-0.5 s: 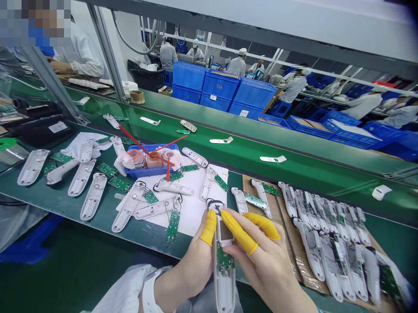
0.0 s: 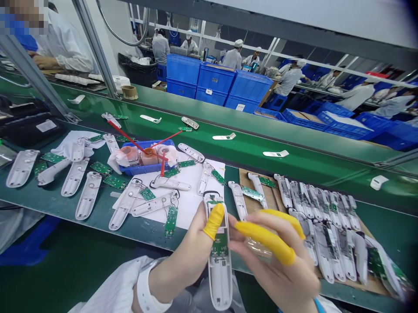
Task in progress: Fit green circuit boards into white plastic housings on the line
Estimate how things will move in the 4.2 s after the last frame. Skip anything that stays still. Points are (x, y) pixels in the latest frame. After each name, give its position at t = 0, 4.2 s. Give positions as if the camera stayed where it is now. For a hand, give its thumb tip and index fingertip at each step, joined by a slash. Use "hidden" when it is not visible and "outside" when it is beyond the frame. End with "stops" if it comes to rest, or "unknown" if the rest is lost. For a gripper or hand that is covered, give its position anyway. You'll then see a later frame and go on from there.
white housing with green circuit board: (219, 250) (229, 139)
pair of long red applicator sticks: (163, 166) (193, 122)
left hand: (225, 204)/(229, 215) (143, 210)/(142, 210)
right hand: (231, 239)/(234, 228) (164, 127)/(168, 136)

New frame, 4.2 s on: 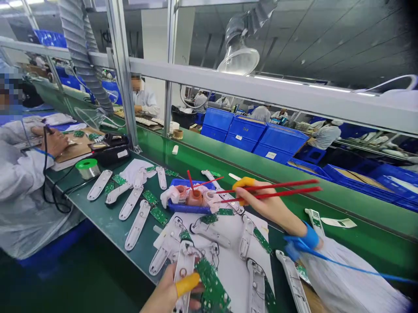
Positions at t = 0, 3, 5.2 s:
white housing with green circuit board: (185, 283) (186, 280) outside
pair of long red applicator sticks: (268, 190) hidden (219, 203)
left hand: (200, 266)/(189, 262) (197, 262)/(188, 257) outside/(223, 250)

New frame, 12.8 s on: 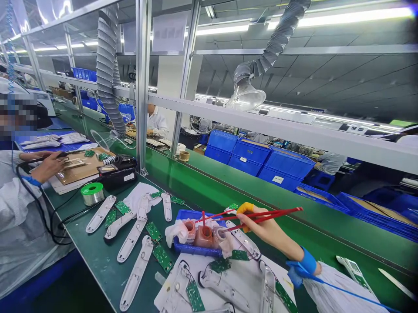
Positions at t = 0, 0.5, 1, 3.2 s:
pair of long red applicator sticks: (261, 217) (262, 224) (308, 244) outside
right hand: (236, 212)/(237, 219) (236, 217)/(235, 224) (272, 235)/(263, 237) outside

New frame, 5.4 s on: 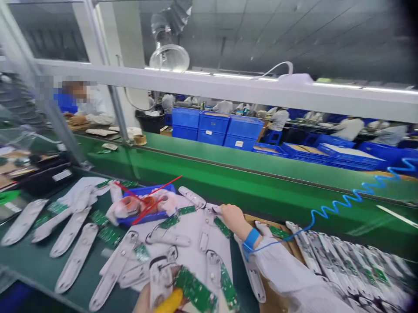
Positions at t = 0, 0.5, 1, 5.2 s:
white housing with green circuit board: hidden outside outside (158, 295)
right hand: (213, 210)/(214, 207) (179, 290)/(178, 306) (178, 294)/(177, 301) unknown

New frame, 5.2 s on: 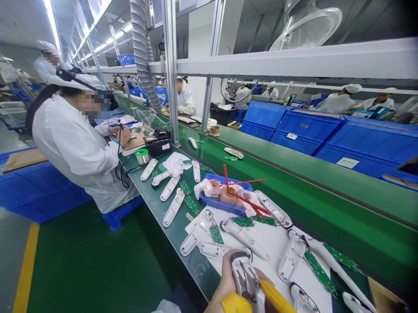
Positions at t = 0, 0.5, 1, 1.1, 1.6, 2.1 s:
white housing with green circuit board: (248, 291) (250, 286) outside outside outside outside
left hand: (240, 261)/(247, 248) (244, 261)/(251, 250) (246, 267)/(235, 249) (247, 262)/(237, 249) (262, 270)/(268, 261) (303, 279)/(284, 265)

